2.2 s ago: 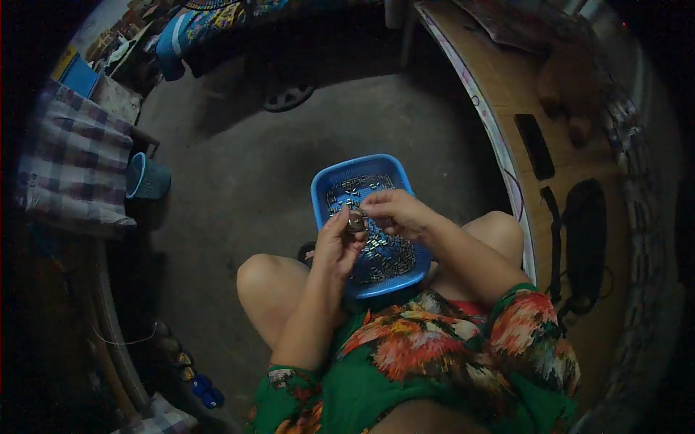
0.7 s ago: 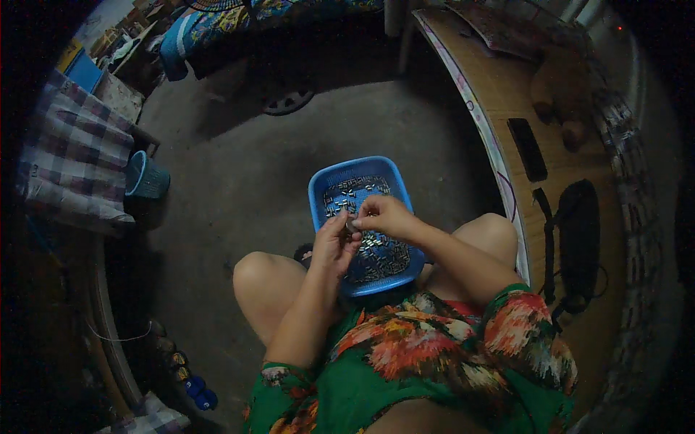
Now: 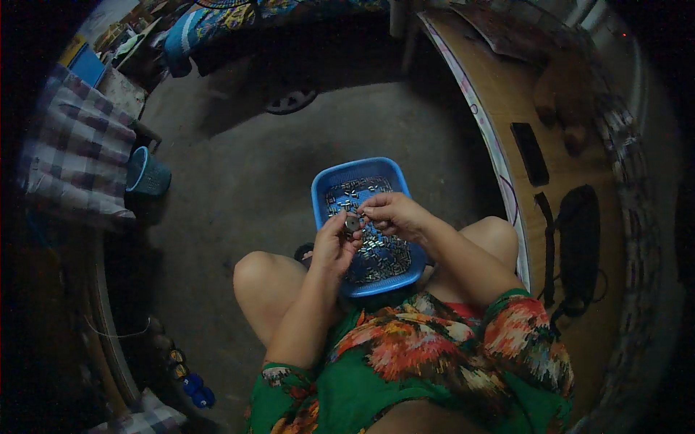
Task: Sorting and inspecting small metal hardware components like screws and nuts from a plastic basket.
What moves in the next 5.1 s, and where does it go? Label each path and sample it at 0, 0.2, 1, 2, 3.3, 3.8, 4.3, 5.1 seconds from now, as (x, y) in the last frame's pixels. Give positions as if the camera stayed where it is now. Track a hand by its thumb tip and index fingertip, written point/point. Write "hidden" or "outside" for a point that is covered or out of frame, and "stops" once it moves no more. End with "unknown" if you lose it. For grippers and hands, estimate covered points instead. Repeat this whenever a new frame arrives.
right hand: (368, 211)/(362, 210) (366, 214)/(361, 212) (360, 220)/(358, 216) (365, 215)/(362, 214) (355, 223)/(355, 219) (364, 212)/(359, 213) stops

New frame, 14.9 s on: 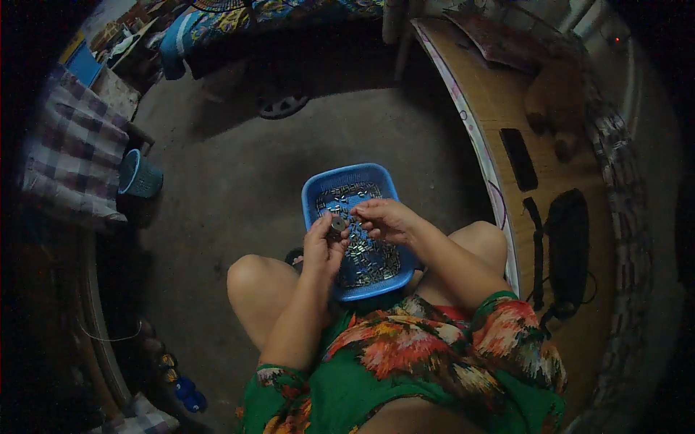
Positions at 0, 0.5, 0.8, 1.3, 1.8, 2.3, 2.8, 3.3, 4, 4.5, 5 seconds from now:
right hand: (361, 209)/(354, 212) (357, 215)/(354, 215) (353, 220)/(353, 219) (350, 224)/(348, 220) (358, 213)/(352, 214) (357, 215)/(351, 213) (354, 218)/(354, 219) (351, 223)/(350, 220) (358, 217)/(355, 218) (358, 213)/(353, 212) (356, 219)/(354, 219)

